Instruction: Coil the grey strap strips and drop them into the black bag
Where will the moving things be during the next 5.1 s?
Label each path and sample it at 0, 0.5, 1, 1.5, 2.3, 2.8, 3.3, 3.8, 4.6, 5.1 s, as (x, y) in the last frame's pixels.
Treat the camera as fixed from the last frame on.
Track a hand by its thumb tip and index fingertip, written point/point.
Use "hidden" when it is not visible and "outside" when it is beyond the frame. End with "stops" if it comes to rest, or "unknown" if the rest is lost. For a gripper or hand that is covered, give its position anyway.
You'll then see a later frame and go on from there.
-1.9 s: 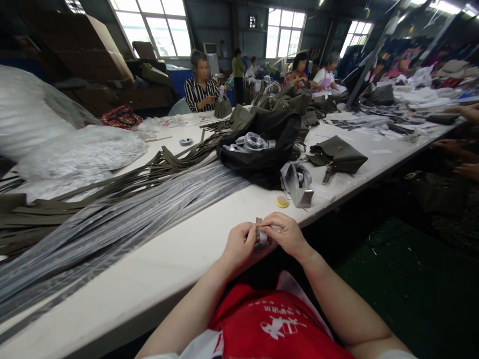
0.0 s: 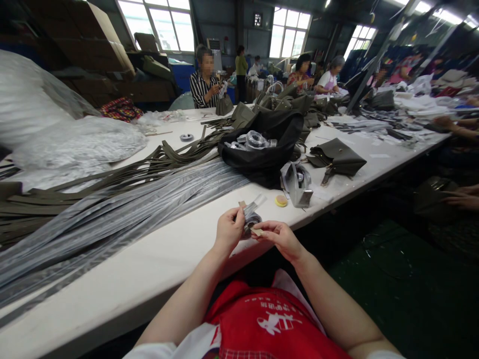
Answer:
left hand: (243, 209)/(248, 218) (247, 214)/(253, 212) (248, 215)/(253, 212) (249, 215)/(254, 213) (250, 216)/(256, 214) (262, 234)/(264, 223) (257, 232)/(259, 220) (253, 234)/(257, 224) (251, 233)/(248, 220) (234, 207)/(234, 209)
right hand: (261, 234)/(255, 228) (264, 225)/(258, 228) (260, 232)/(257, 226) (258, 234)/(257, 226) (262, 233)/(258, 235) (264, 221)/(263, 223) (258, 213)/(254, 213) (252, 211)/(247, 212) (255, 214)/(252, 218) (255, 217)/(251, 210)

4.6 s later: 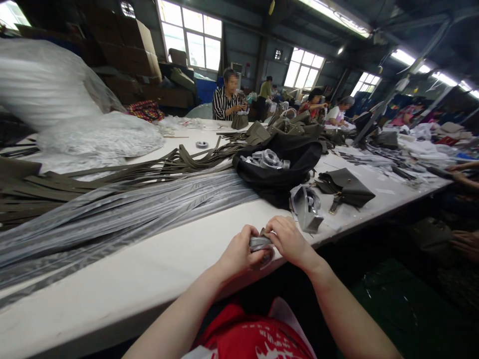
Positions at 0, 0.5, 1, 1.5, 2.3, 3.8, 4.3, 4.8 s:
left hand: (263, 253)/(261, 238) (250, 222)/(247, 224) (242, 222)/(240, 218) (255, 240)/(255, 232) (254, 245)/(256, 240) (266, 235)/(265, 246) (274, 239)/(272, 249) (278, 239)/(277, 246)
right hand: (269, 233)/(267, 237) (270, 236)/(268, 229) (281, 232)/(275, 220) (264, 237)/(259, 226) (256, 241)/(259, 241) (324, 208)/(319, 212) (319, 224)/(317, 230) (282, 246)/(277, 250)

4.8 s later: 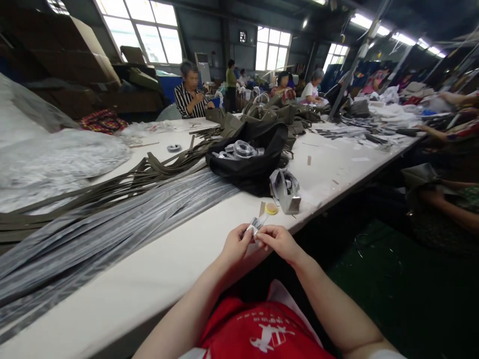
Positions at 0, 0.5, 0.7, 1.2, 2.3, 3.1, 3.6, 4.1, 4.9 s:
left hand: (255, 229)/(257, 236) (250, 227)/(252, 235) (247, 224)/(250, 237) (228, 226)/(223, 213) (157, 233)/(149, 233) (247, 250)/(248, 252) (209, 206)/(220, 210) unknown
right hand: (257, 235)/(255, 240) (253, 234)/(252, 242) (253, 237)/(249, 243) (241, 189)/(243, 184) (247, 247)/(248, 251) (240, 233)/(238, 233) (263, 307)/(270, 311) (254, 229)/(245, 229) (248, 256)/(245, 268)

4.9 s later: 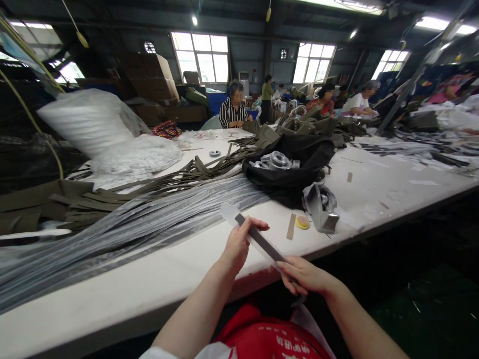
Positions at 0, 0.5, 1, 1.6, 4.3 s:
left hand: (248, 218)/(258, 223) (267, 227)/(267, 247) (256, 230)/(269, 223) (269, 262)/(272, 282) (277, 254)/(269, 252)
right hand: (278, 264)/(273, 276) (278, 257)/(269, 265) (281, 256)/(285, 271) (296, 259)/(302, 266) (294, 254)/(290, 257)

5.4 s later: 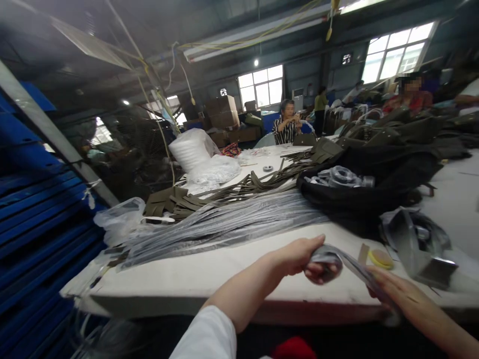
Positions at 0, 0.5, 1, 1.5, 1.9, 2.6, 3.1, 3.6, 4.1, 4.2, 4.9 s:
left hand: (317, 232)/(329, 268) (345, 260)/(340, 265) (339, 250)/(348, 286) (347, 279)/(350, 274) (338, 276)/(344, 280) (304, 247)/(305, 249) (298, 240)/(301, 242) (314, 244)/(318, 247) (334, 266)/(335, 272) (339, 275)/(342, 276) (336, 272)/(335, 275)
right hand: (362, 275)/(354, 267) (348, 281)/(344, 293) (360, 270)/(350, 291) (334, 291)/(341, 297) (328, 292)/(326, 287) (361, 267)/(352, 259) (345, 252)/(338, 249) (329, 264)/(323, 262) (334, 256)/(336, 262) (337, 253)/(335, 265) (339, 268)/(330, 268)

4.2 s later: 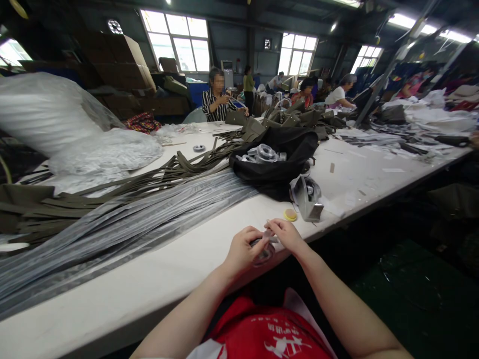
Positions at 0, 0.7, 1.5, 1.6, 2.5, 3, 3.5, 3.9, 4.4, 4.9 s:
left hand: (268, 241)/(270, 240) (266, 239)/(265, 242) (271, 249)/(271, 240) (270, 244)/(272, 238) (268, 235)/(269, 232) (277, 234)/(274, 226) (271, 232)/(270, 225) (267, 225)/(268, 225) (267, 233)/(270, 231) (248, 229)/(250, 218)
right hand: (266, 223)/(265, 233) (268, 235)/(261, 237) (274, 247)/(262, 241) (275, 248)/(263, 240) (319, 209)/(315, 214) (285, 234)/(280, 241) (273, 234)/(272, 245) (271, 239)/(267, 245) (264, 240)/(261, 248) (270, 202)/(270, 196)

